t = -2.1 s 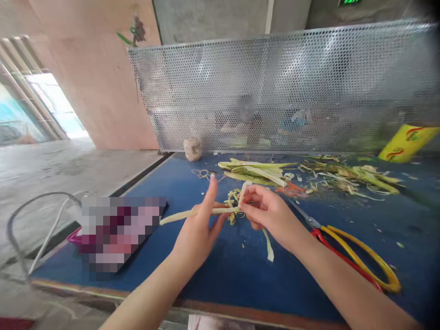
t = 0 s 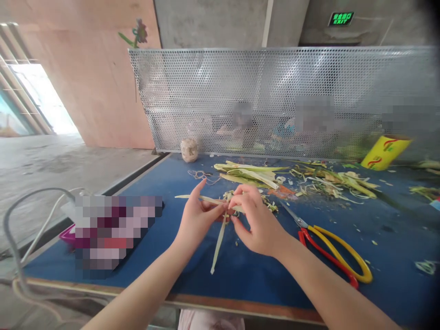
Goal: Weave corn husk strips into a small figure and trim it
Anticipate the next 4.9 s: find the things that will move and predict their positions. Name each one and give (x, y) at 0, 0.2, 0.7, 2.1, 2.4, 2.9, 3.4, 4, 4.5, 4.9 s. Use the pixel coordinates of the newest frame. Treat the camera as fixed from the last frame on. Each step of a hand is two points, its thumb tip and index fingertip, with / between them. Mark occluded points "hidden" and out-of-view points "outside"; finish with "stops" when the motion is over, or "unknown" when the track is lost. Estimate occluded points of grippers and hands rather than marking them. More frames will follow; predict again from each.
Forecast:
left hand: (231, 204)/(207, 181) (228, 203)/(206, 184) (228, 208)/(203, 180) (229, 205)/(211, 179) (231, 212)/(210, 181) (229, 209)/(215, 186) (231, 210)/(210, 185) (230, 211)/(206, 182) (234, 216)/(212, 188) (229, 211)/(213, 192)
right hand: (238, 218)/(229, 209) (230, 227)/(221, 225) (233, 201)/(234, 204) (231, 205)/(230, 210) (236, 201)/(234, 206) (233, 204)/(237, 206) (232, 207)/(234, 209) (232, 215)/(237, 217) (234, 217)/(228, 218) (231, 221)/(229, 217)

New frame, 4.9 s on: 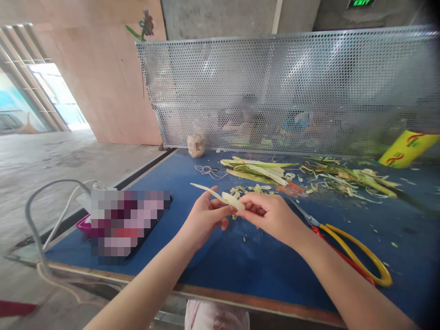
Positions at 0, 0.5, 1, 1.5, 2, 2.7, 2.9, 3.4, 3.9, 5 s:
woven corn husk strips: (237, 207) (241, 208) (240, 209) (238, 209) (237, 212) (238, 209) (240, 208) (245, 213) (245, 213) (241, 211)
left hand: (237, 206)/(220, 187) (245, 216)/(218, 179) (246, 214)/(223, 181) (241, 212)/(214, 180) (238, 214)/(209, 182) (246, 221)/(233, 187) (246, 220)/(236, 189) (250, 217)/(237, 193) (248, 213)/(242, 202) (242, 231)/(235, 201)
right hand: (239, 216)/(236, 212) (239, 204)/(242, 209) (241, 204)/(242, 207) (243, 203)/(244, 207) (244, 217)/(238, 216) (238, 209)/(240, 209) (237, 207)/(242, 186) (239, 203)/(243, 206) (248, 204)/(233, 191) (245, 209)/(244, 211)

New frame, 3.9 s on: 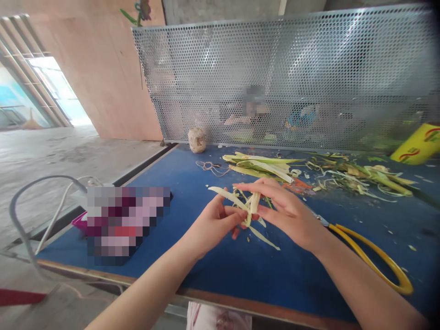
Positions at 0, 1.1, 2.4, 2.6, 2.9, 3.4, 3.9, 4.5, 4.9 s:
woven corn husk strips: (250, 213) (246, 210) (244, 209) (247, 205) (243, 199) (246, 201) (250, 207) (250, 205) (260, 188)
left hand: (254, 213)/(246, 200) (246, 231)/(238, 199) (252, 228)/(240, 190) (256, 223)/(247, 193) (248, 215)/(231, 175) (249, 219)/(216, 168) (252, 227)/(225, 173) (252, 228)/(224, 172) (256, 253)/(247, 190)
right hand: (254, 204)/(237, 189) (250, 208)/(248, 211) (249, 218)/(247, 226) (249, 214)/(237, 196) (260, 184)/(245, 189) (244, 220)/(234, 191) (249, 226)/(239, 207) (246, 218)/(235, 205) (261, 185)/(253, 173)

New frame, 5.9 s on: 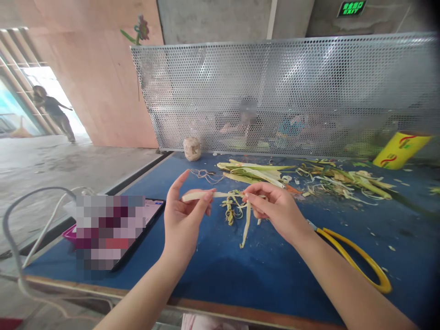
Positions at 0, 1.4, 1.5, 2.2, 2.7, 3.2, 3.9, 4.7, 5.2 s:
woven corn husk strips: (242, 197) (224, 203) (224, 205) (225, 202) (229, 201) (232, 211) (239, 204) (240, 203) (240, 198)
left hand: (211, 193)/(189, 172) (228, 203)/(192, 178) (229, 203)/(198, 179) (227, 203)/(198, 176) (231, 210)/(201, 175) (238, 223)/(201, 172) (232, 209)/(187, 172) (226, 204)/(168, 168) (217, 195)/(177, 175)
right hand: (246, 195)/(244, 195) (237, 216)/(222, 186) (237, 217)/(223, 186) (240, 205)/(232, 187) (239, 212)/(231, 198) (233, 222)/(236, 227) (241, 196)/(238, 207) (240, 197)/(242, 205) (241, 195)/(239, 202)

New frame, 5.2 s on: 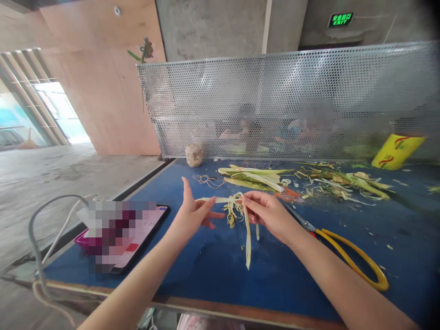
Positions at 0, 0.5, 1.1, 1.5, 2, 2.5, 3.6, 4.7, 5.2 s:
woven corn husk strips: (241, 202) (236, 200) (233, 200) (238, 206) (239, 206) (230, 211) (234, 210) (241, 211) (240, 211)
left hand: (219, 198)/(182, 181) (230, 208)/(207, 181) (234, 205)/(202, 177) (244, 213)/(214, 185) (242, 214)/(221, 187) (231, 210)/(207, 183) (236, 222)/(210, 179) (246, 232)/(215, 182) (240, 220)/(213, 182)
right hand: (241, 198)/(240, 206) (241, 197)/(237, 200) (240, 197)/(234, 198) (236, 205)/(238, 208) (241, 199)/(245, 208) (235, 218)/(227, 212) (233, 216)/(232, 220) (241, 201)/(236, 209) (237, 207)/(234, 212)

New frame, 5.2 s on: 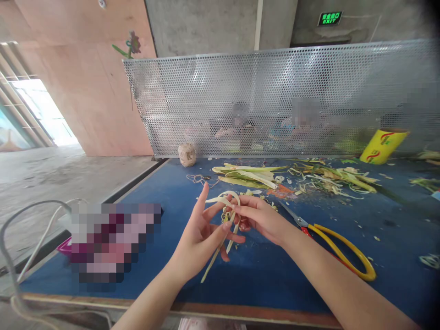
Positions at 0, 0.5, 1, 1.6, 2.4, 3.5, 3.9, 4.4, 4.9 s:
woven corn husk strips: (232, 211) (227, 220) (226, 211) (223, 214) (218, 215) (229, 206) (235, 195) (231, 198) (233, 203)
left hand: (232, 221)/(205, 182) (227, 211)/(196, 185) (224, 214)/(192, 185) (227, 218)/(198, 189) (218, 208)/(201, 189) (228, 209)/(209, 179) (235, 196)/(222, 168) (230, 200)/(219, 180) (231, 209)/(219, 176)
right hand: (230, 207)/(227, 211) (223, 220)/(218, 217) (228, 204)/(221, 208) (232, 212)/(225, 198) (230, 226)/(219, 231) (227, 206)/(233, 210) (235, 194)/(243, 204) (239, 213)/(233, 203) (239, 208)/(235, 209)

